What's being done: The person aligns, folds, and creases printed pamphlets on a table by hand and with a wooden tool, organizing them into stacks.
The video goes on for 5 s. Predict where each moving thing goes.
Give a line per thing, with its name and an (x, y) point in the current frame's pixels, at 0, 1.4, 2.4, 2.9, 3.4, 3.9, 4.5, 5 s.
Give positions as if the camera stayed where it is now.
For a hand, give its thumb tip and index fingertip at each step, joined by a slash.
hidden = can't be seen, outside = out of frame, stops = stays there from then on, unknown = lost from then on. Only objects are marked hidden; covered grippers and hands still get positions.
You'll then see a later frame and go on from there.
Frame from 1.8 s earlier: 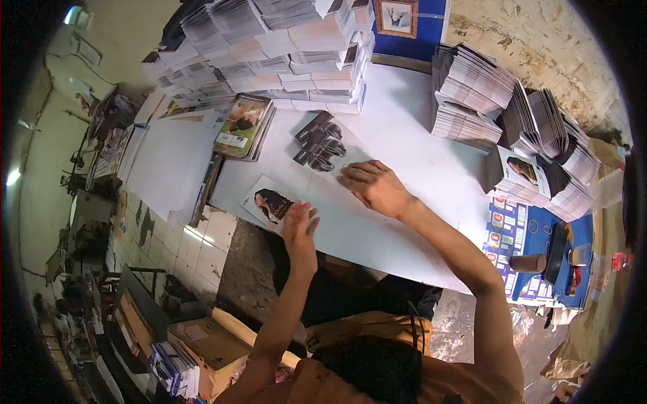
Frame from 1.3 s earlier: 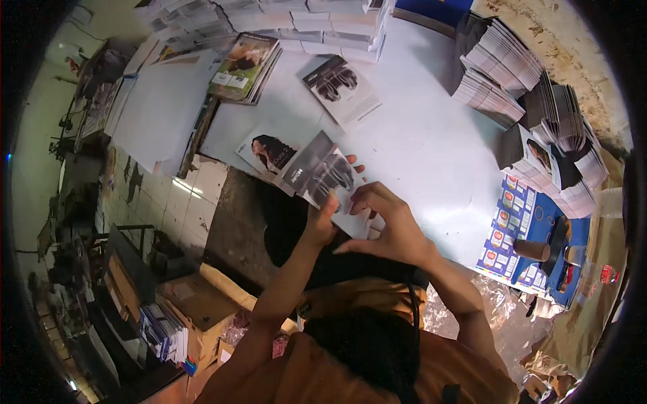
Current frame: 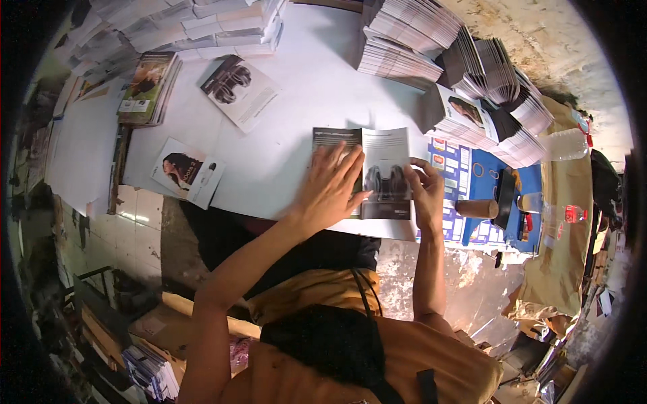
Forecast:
printed pamphlet: (362, 173) (318, 174) (317, 174) (324, 176) (324, 176) (323, 177) (314, 176) (180, 154)
wooden creasing tool: (477, 209) (477, 209) (477, 209) (477, 209) (444, 192) (346, 120) (407, 184) (406, 180)
left hand: (366, 192)/(361, 150) (303, 191)/(300, 163) (302, 194)/(302, 167) (303, 196)/(302, 168) (304, 196)/(303, 166) (302, 197)/(303, 167) (316, 194)/(340, 161) (169, 184)/(175, 171)
right hand: (407, 165)/(405, 159) (320, 193)/(324, 157) (318, 192)/(321, 159) (422, 201)/(469, 187) (432, 200)/(447, 180) (350, 130)/(346, 105) (407, 191)/(411, 169) (406, 188)/(413, 167)

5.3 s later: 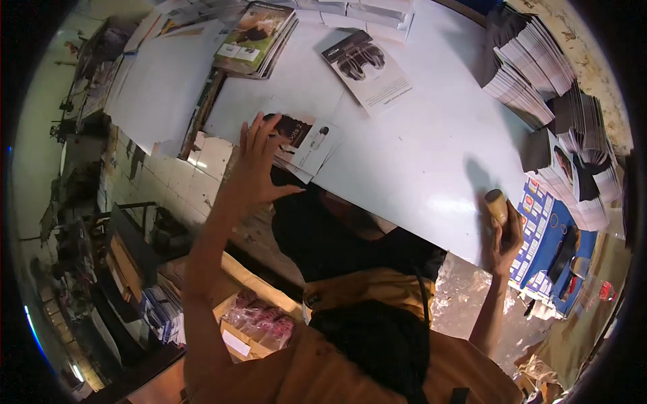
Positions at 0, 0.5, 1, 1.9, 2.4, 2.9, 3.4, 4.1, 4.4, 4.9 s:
printed pamphlet: (298, 143) (296, 158) (497, 121) (504, 122) stops
small stack of folded pamphlets: (296, 151) (295, 163) (494, 127) (500, 130) stops
wooden creasing tool: (498, 211) (492, 210) (525, 225) (532, 252) stops
printed pamphlet: hidden hidden hidden (376, 73) (385, 110) (385, 128) (353, 196) (384, 207) (384, 185) (440, 201)
left hand: (298, 182)/(286, 134) (278, 172)/(295, 136) (490, 148)/(511, 122) (398, 102)/(379, 55) (386, 147)/(386, 131) (375, 156)/(378, 141) (334, 199)/(357, 140) (384, 224)/(400, 159) (379, 201)/(391, 152) (413, 258)/(457, 202)
right hand: (497, 218)/(508, 199) (492, 218)/(508, 199) (526, 229)/(531, 220) (538, 241)/(557, 251) (487, 241)/(522, 219) (404, 187)/(413, 146) (387, 249)/(382, 225) (391, 247)/(396, 221) (434, 213)/(426, 203) (492, 198)/(499, 180)

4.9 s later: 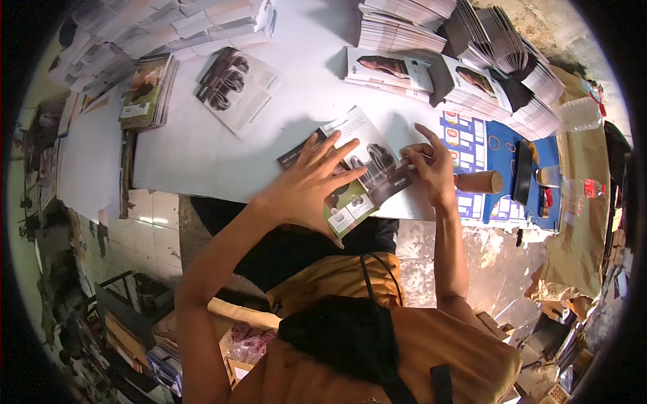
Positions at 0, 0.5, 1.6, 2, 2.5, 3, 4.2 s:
printed pamphlet: (349, 172) (363, 153) (351, 155) stops
left hand: (343, 237)/(364, 166) (359, 207)/(353, 140) (329, 175)/(321, 146) (326, 174)/(321, 147) (325, 173)/(321, 146) (325, 174)/(323, 149) (329, 179)/(327, 154)
right hand: (407, 147)/(411, 128) (405, 168)/(411, 177) (352, 159)/(366, 122) (343, 159)/(357, 123) (342, 159)/(356, 123) (341, 158)/(356, 124) (468, 180)/(503, 172)

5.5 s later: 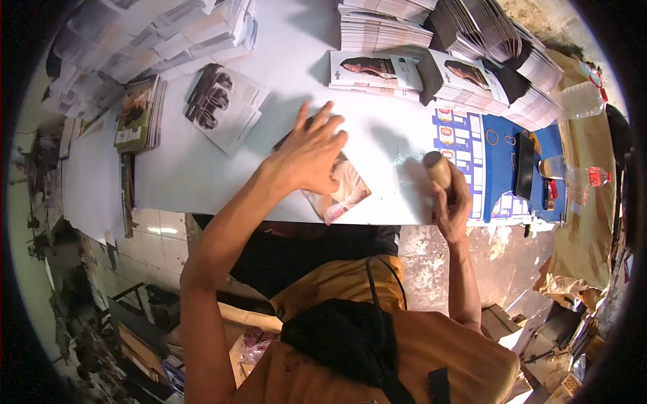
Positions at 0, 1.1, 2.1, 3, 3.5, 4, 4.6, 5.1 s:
wooden creasing tool: (441, 175) (486, 185) stops
printed pamphlet: (329, 177) (373, 65) stops
printed pamphlet: hidden (223, 113) (255, 202) (349, 180) (345, 163) (349, 157) (324, 167) (325, 167)
left hand: (325, 169)/(337, 139) (243, 158)/(213, 127) (241, 212)/(237, 156) (316, 217)/(333, 158) (327, 198)/(326, 150) (357, 182)/(340, 144) (298, 185)/(290, 160) (302, 187)/(297, 161)
right hand: (437, 181)/(445, 158) (488, 172)/(516, 168) (303, 254)/(277, 224) (403, 145)/(383, 141) (380, 154)/(378, 130) (401, 135)/(383, 135) (322, 172)/(328, 133) (323, 172)/(328, 133)

